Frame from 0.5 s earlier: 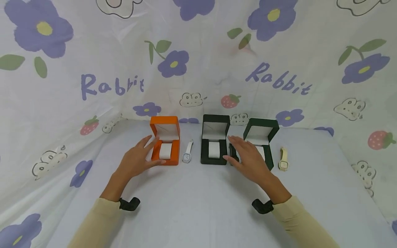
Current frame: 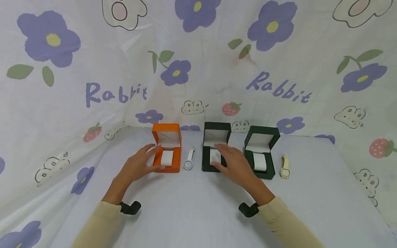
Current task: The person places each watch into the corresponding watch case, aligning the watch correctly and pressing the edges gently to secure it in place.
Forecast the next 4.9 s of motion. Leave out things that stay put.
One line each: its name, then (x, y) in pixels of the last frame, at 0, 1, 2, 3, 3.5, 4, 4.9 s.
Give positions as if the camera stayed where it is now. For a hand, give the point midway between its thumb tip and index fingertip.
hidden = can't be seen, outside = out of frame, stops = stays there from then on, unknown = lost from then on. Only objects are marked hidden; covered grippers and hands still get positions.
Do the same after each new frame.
white wristwatch: (189, 163) (189, 163) (188, 161) (187, 160) (188, 159) (193, 158) (198, 153)
left hand: (168, 155) (171, 155) (172, 156) (172, 156) (171, 156) (171, 154) (178, 153)
right hand: (215, 152) (195, 157) (192, 163) (192, 161) (191, 158) (194, 156) (199, 151)

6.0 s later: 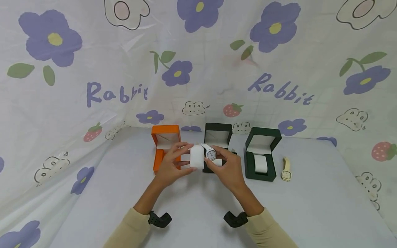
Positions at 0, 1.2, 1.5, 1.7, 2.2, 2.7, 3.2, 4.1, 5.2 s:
white wristwatch: (211, 154) (206, 155) (206, 155) (206, 155) (206, 154) (206, 154) (204, 156) (209, 162) (210, 161)
white watch cushion: (197, 156) (198, 154) (198, 154) (198, 154) (198, 155) (199, 154) (200, 156) (204, 160) (206, 161)
left hand: (198, 154) (200, 152) (199, 152) (199, 152) (199, 152) (200, 151) (200, 152) (203, 156) (206, 157)

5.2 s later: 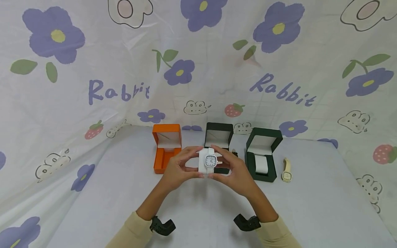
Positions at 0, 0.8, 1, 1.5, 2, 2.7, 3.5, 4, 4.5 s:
white wristwatch: (211, 161) (211, 162) (211, 161) (210, 162) (208, 162) (197, 160) (182, 158) (174, 156) (170, 156)
white watch cushion: (207, 161) (209, 161) (209, 161) (209, 161) (207, 161) (197, 161) (181, 159) (174, 158) (170, 158)
left hand: (207, 157) (208, 157) (208, 157) (208, 157) (207, 157) (198, 157) (183, 156) (175, 154) (172, 154)
right hand: (212, 158) (212, 157) (212, 157) (211, 157) (210, 157) (204, 158) (189, 157) (182, 155) (180, 155)

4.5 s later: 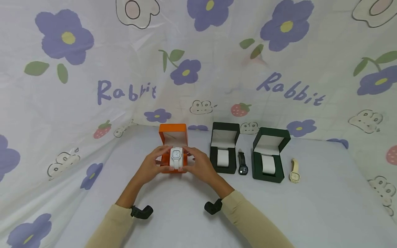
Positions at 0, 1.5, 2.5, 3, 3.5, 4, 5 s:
right hand: (186, 154) (182, 153) (183, 153) (192, 136) (188, 127) (186, 131) (183, 140)

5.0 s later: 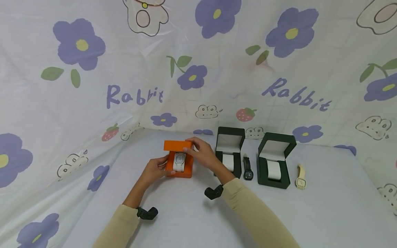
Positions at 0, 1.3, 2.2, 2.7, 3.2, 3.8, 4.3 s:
right hand: (189, 143) (188, 150) (189, 154) (189, 156) (189, 159) stops

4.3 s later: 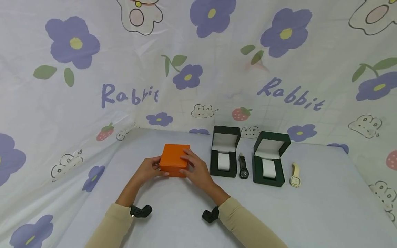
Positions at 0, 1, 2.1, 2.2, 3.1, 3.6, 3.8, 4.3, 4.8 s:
left hand: (173, 160) (172, 156) (183, 150) (186, 150) (205, 153) (211, 153) (214, 153) (219, 153) (222, 155)
right hand: (185, 160) (188, 157) (214, 153) (217, 154) (233, 153) (241, 151) (242, 151) (243, 152) (243, 156)

